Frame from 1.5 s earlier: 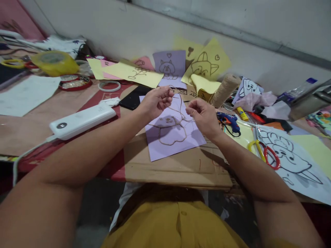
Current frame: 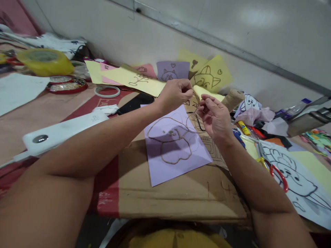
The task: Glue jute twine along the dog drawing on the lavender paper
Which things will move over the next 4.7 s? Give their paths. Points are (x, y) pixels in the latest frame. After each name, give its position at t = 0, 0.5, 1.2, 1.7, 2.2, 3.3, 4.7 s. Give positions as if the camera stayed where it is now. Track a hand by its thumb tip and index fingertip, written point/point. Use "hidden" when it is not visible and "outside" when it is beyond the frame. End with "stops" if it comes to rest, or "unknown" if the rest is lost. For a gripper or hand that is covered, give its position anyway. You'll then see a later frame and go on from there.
strand of jute twine: (197, 98) (199, 99) (196, 98) (198, 100) (198, 104) (202, 67) (205, 97)
left hand: (191, 93)/(192, 98) (197, 98)/(198, 101) (192, 95)/(192, 99) (193, 90)/(195, 94) (196, 92)/(199, 95) (181, 33)/(184, 25) (204, 88)/(203, 90)
right hand: (204, 99)/(202, 97) (203, 99)/(200, 99) (200, 102)/(198, 99) (203, 98)/(200, 101) (199, 101)/(201, 109) (215, 95)/(210, 99) (206, 96)/(207, 97)

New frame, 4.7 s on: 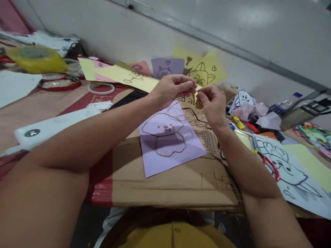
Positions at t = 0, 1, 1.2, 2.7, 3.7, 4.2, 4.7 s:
blue hot glue gun: (231, 127) (231, 127) (231, 127) (238, 125) (222, 106) stops
strand of jute twine: (197, 90) (196, 95) (196, 96) (187, 92) (192, 95) stops
left hand: (195, 81)/(194, 84) (195, 96)/(193, 99) (194, 98)/(193, 100) (185, 88)/(185, 89) (189, 97)/(189, 99) stops
right hand: (198, 90)/(200, 91) (197, 90)/(199, 98) (200, 89)/(199, 100) (236, 129)/(237, 131) (214, 118)/(215, 113) stops

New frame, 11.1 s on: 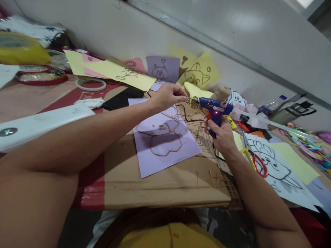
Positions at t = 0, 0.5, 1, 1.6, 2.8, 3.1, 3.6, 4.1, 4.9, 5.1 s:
blue hot glue gun: (216, 107) (214, 108) (214, 108) (214, 108) (220, 109) (219, 130) (207, 131) stops
strand of jute twine: (189, 98) (189, 99) (188, 99) (189, 99) (189, 99) (190, 96) (199, 104) (201, 104) (199, 100) (191, 101)
left hand: (186, 99)/(187, 100) (186, 100)/(187, 101) (186, 99)/(186, 100) (187, 100)/(187, 102) (187, 99)/(187, 100) (189, 95)/(189, 97) (197, 101)/(194, 106) (201, 106)/(198, 110) (202, 96)/(198, 98) (199, 86)/(198, 90)
right hand: (206, 120)/(209, 116) (205, 120)/(209, 117) (205, 120)/(209, 118) (205, 121)/(208, 117) (214, 119)/(219, 116) (221, 133)/(224, 139) (203, 109)/(206, 101) (205, 100)/(206, 106) (193, 110)/(200, 97) (183, 116)/(187, 101)

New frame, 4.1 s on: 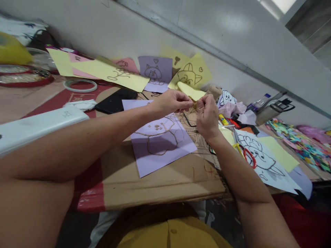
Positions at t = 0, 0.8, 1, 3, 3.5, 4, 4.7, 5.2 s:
blue hot glue gun: (202, 129) (202, 129) (202, 129) (192, 104) (193, 98) (192, 101) (177, 118) (175, 114)
strand of jute twine: (194, 104) (193, 100) (185, 101) (150, 102) (141, 104) (132, 106) (152, 110) (152, 111)
left hand: (194, 106)/(192, 109) (195, 96)/(192, 99) (192, 87)/(191, 90) (149, 87)/(148, 89) unknown
right hand: (198, 100)/(200, 105) (188, 110)/(193, 97) (178, 116)/(182, 101) (191, 123)/(189, 114) (192, 109)/(190, 108) (190, 111)/(190, 110) (180, 127)/(178, 130) (178, 123)/(177, 125)

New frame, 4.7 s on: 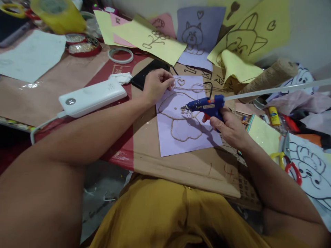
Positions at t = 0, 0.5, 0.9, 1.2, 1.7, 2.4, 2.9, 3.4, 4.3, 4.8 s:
blue hot glue gun: (208, 105) (206, 100) (200, 102) (198, 104) (196, 104) (195, 105) (195, 105) (195, 105) (195, 109) (196, 109)
right hand: (209, 117)/(205, 119) (207, 112)/(206, 113) (203, 114)/(201, 114) (202, 115)/(200, 113) (200, 115)/(199, 117) (200, 116)/(199, 117) (199, 116)/(202, 119) (199, 116)/(202, 118) (201, 120)/(197, 113) (202, 120)/(200, 119)

